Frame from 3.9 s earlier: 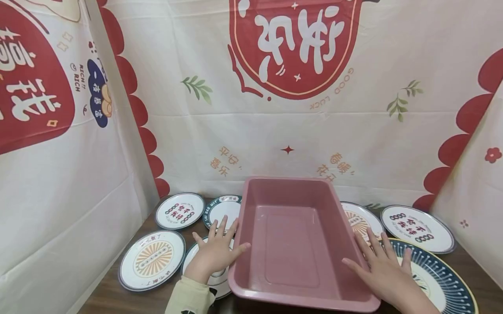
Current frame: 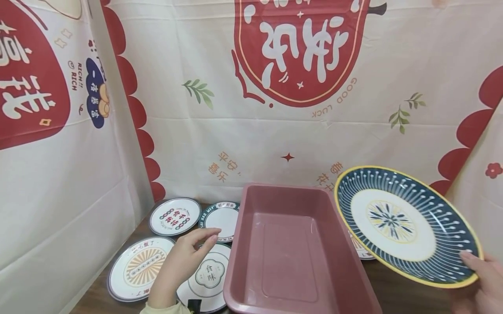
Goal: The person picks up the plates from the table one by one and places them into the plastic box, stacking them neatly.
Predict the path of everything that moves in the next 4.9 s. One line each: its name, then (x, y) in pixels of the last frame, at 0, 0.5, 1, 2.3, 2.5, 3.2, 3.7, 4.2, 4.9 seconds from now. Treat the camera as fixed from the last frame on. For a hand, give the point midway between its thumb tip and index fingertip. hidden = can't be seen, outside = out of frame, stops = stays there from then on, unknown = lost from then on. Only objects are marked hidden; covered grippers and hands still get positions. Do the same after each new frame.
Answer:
blue patterned plate with yellow rim: hidden (325, 225) (301, 233) (301, 192) (300, 190) (296, 204) (295, 215) (293, 221) (291, 230)
left hand: (227, 234) (255, 230) (256, 225) (260, 175) (261, 176) (264, 194) (265, 208) (264, 218) (261, 221)

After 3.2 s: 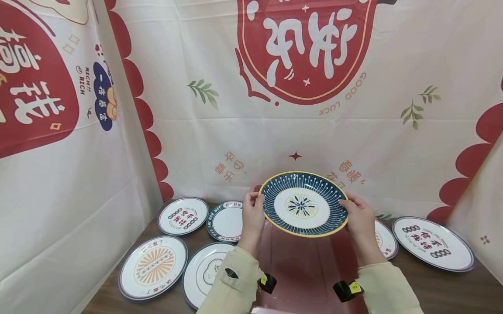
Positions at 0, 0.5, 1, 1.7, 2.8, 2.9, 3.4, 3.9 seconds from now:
blue patterned plate with yellow rim: (303, 204) (302, 214) (301, 221) (298, 229) (299, 242) (298, 242) (298, 244) (298, 246)
left hand: (270, 194) (272, 208) (271, 217) (268, 220) (273, 230) (274, 232) (276, 242) (276, 244)
right hand: (351, 195) (349, 207) (345, 216) (344, 226) (340, 241) stops

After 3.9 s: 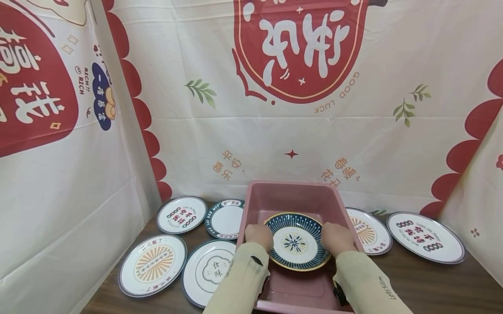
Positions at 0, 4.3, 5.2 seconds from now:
blue patterned plate with yellow rim: (296, 242) (298, 259) (298, 259)
white plate with red characters: (424, 236) hidden (425, 225)
left hand: (273, 241) (228, 236) (219, 225)

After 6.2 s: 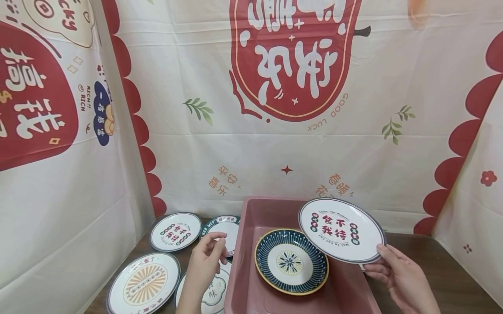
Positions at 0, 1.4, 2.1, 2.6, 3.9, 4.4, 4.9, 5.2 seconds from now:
white plate with red characters: (340, 229) (300, 241) (300, 229) (297, 204) (286, 238) (289, 244) (290, 250) (290, 251)
left hand: (234, 237) (263, 234) (273, 224) (276, 199) (264, 234) (267, 233) (270, 246) (271, 248)
right hand: (383, 245) (342, 249) (343, 237) (339, 210) (326, 242) unknown

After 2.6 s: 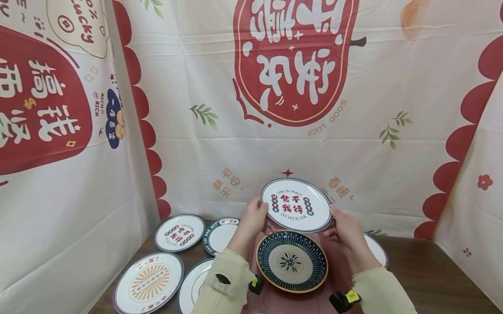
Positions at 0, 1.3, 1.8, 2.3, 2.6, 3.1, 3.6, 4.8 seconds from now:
white plate with red characters: (296, 205) (286, 238) (289, 244) (290, 250) (290, 251) (290, 254) stops
left hand: (276, 200) (265, 235) (268, 234) (271, 247) (271, 249) (272, 250) (273, 258) (267, 209)
right hand: (337, 211) (325, 243) unknown

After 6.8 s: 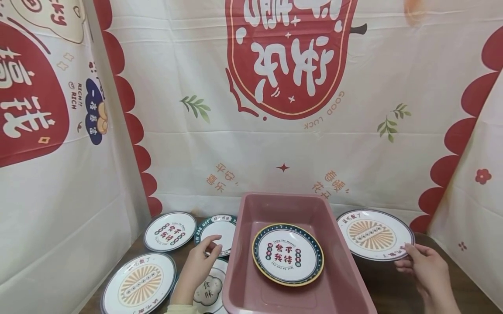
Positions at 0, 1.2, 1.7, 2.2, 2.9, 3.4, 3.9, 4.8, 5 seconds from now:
white plate with orange sunburst: (373, 235) (333, 230) (315, 231) (306, 227) (291, 219) (291, 211) (288, 221) (286, 247) (286, 248)
left hand: (230, 240) (227, 235) (218, 228) (237, 204) (266, 198) (267, 201) (268, 215) (267, 237) (264, 231)
right hand: (416, 245) (379, 237) (358, 233) (349, 227) (333, 214) (334, 205) (328, 214) (325, 245) (323, 246)

